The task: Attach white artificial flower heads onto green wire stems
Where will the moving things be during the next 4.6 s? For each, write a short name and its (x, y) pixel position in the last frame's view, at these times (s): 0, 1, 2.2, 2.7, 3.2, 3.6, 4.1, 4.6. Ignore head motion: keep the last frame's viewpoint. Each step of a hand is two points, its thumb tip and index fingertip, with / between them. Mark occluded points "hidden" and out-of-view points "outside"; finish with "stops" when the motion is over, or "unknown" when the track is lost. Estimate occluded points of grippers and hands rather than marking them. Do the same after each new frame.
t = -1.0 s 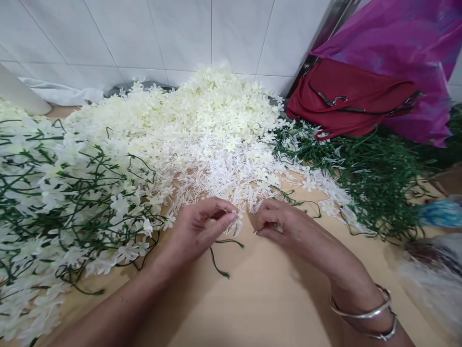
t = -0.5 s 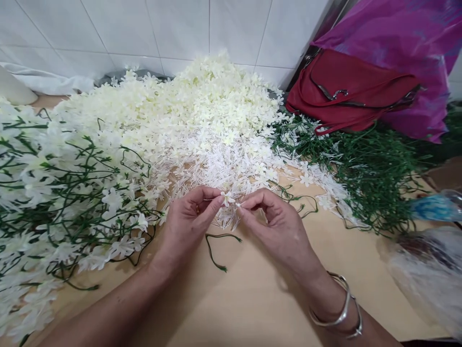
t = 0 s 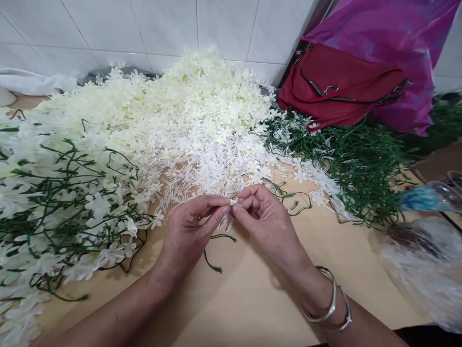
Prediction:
forked green wire stem: (209, 251) (209, 251) (214, 231) (212, 236) (211, 241) (212, 237) (214, 238) (213, 243)
white artificial flower head: (232, 202) (236, 205) (248, 200) (236, 212) (234, 216) (229, 210) (232, 208) (230, 213)
left hand: (227, 208)/(231, 205) (233, 216)/(237, 206) (226, 213)/(228, 214) (226, 211)/(226, 213) (227, 213)/(226, 220) (225, 209)/(225, 215) (226, 210)/(226, 213) (225, 212)/(225, 217)
right hand: (231, 205)/(239, 198) (238, 203)/(241, 204) (247, 193)/(247, 198) (234, 207)/(237, 213) (230, 211)/(235, 214) (225, 206)/(229, 210) (234, 205)/(230, 201) (227, 209)/(232, 211)

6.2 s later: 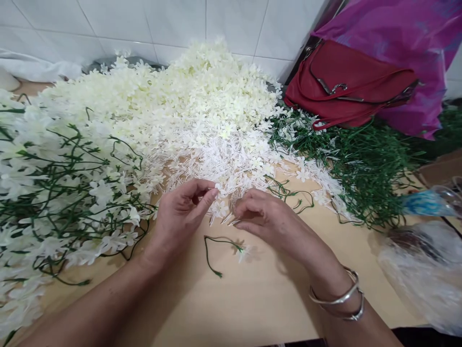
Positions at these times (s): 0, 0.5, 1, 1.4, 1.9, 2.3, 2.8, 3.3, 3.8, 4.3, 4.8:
white artificial flower head: (219, 191) (222, 190) (233, 199) (234, 198) (218, 188) (227, 195) (234, 202) (222, 190) (220, 188) (220, 187) (232, 199)
left hand: (216, 192)/(216, 192) (221, 191)/(218, 192) (227, 202)/(231, 196) (229, 201)/(230, 195) (218, 185)/(215, 186) (227, 196)/(219, 200) (231, 199)/(229, 201) (220, 189)/(215, 194) (217, 187)/(215, 185) (218, 188)/(216, 187) (224, 198)/(227, 192)
right hand: (234, 220)/(238, 220) (239, 201)/(246, 200) (234, 204)/(243, 199) (234, 202)/(242, 191) (244, 195)/(248, 186) (235, 199)/(236, 193) (238, 197)/(240, 204) (245, 201)/(248, 205) (250, 200)/(248, 206) (243, 197)/(244, 203) (239, 202)/(239, 206)

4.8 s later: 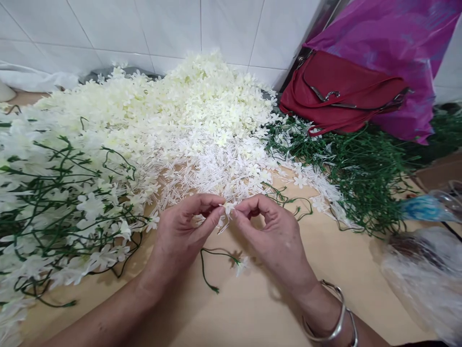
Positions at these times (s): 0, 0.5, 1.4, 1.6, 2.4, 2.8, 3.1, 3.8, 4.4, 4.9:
forked green wire stem: (206, 257) (206, 257) (206, 257) (206, 257) (206, 257) (218, 265) (245, 263) (205, 265) (208, 266) (209, 270)
white artificial flower head: (243, 266) (243, 266) (243, 266) (243, 266) (243, 266) (243, 266) (269, 260) (235, 281) (245, 276) (240, 282)
white artificial flower head: (229, 209) (232, 208) (233, 207) (235, 209) (244, 198) (255, 198) (248, 203) (233, 228) (230, 234) (233, 236)
left hand: (221, 208)/(223, 202) (223, 209)/(229, 210) (233, 211)/(231, 207) (231, 215)/(234, 213) (227, 212)/(230, 203) (214, 294)/(215, 309) (235, 277)/(239, 284) (218, 234)/(219, 234) (220, 239)/(222, 237) (220, 240)/(222, 242)
right hand: (236, 212)/(235, 217) (233, 210)/(236, 217) (240, 212)/(238, 218) (239, 212)/(241, 218) (243, 193)/(248, 196) (250, 188)/(256, 190) (247, 202)/(249, 196) (226, 225)/(230, 228) (223, 232)/(228, 232) (225, 234)/(229, 236)

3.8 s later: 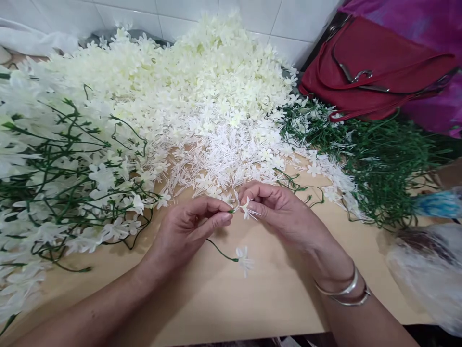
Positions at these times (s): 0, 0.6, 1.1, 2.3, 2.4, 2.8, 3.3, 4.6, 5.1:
forked green wire stem: (215, 244) (218, 245) (218, 248) (222, 248) (222, 249) (219, 250) (219, 244) (226, 246) hidden
white artificial flower head: (244, 260) (254, 257) (248, 261) (248, 251) (247, 253) (246, 259) (250, 249) (248, 253) hidden
white artificial flower head: (248, 209) (242, 216) (246, 218) (235, 218) (236, 218) (237, 217) (236, 211) (236, 222) hidden
left hand: (230, 215)/(231, 216) (232, 220)/(234, 218) (231, 221)/(233, 224) (227, 219)/(232, 226) (229, 220)/(233, 225) (228, 219)/(232, 224) (229, 214)/(231, 217) (234, 221)/(237, 229) unknown
right hand: (242, 206)/(244, 209) (237, 212)/(241, 213) (240, 215)/(242, 217) (228, 216)/(239, 219) (230, 215)/(239, 218) (231, 214)/(239, 217) (234, 207)/(236, 205) (231, 223)/(239, 219) unknown

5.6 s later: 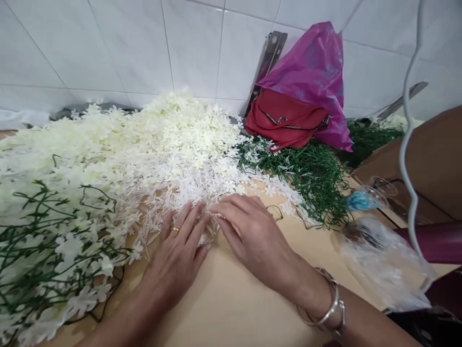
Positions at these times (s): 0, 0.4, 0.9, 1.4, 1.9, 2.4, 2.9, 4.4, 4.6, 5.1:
small bunch of green wire stems: hidden hidden hidden hidden (253, 148) (235, 141) (180, 168) (178, 176) stops
forked green wire stem: hidden hidden hidden hidden hidden hidden hidden (208, 256) (203, 245) (209, 247)
left hand: (206, 241)/(211, 218) (194, 231)/(204, 223) (192, 229)/(203, 220) (196, 233)/(208, 223) (247, 167)/(253, 159) (223, 149)/(226, 143) (176, 187)/(171, 179) (211, 267)/(216, 268) (209, 252)/(200, 254) (211, 243)/(215, 244)
right hand: (220, 218)/(206, 218) (228, 205)/(223, 208) (235, 198)/(229, 192) (229, 204)/(222, 207) (232, 202)/(228, 209) (229, 204)/(225, 208) (229, 203)/(226, 206) (235, 198)/(232, 191) (226, 206)/(218, 198) (240, 202)/(235, 201)

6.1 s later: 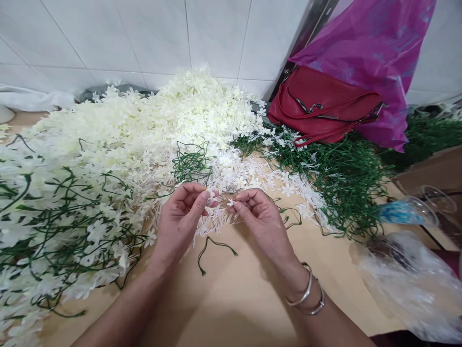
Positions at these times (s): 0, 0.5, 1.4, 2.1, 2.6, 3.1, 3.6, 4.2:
white artificial flower head: (211, 196) (217, 197) (227, 208) (227, 206) (230, 210) (229, 205) (235, 203) (234, 206)
left hand: (211, 192)/(206, 194) (214, 195)/(214, 195) (229, 207)/(227, 205) (226, 206)/(223, 203) (228, 214)/(234, 205) (228, 211)/(226, 202) (228, 219)/(236, 204) (230, 224)/(239, 208)
right hand: (234, 203)/(237, 202) (234, 205)/(234, 203) (229, 209)/(236, 209) (228, 209)/(229, 211) (232, 208)/(233, 214) (232, 207)/(232, 209) (233, 204)/(236, 194) (237, 207)/(237, 208)

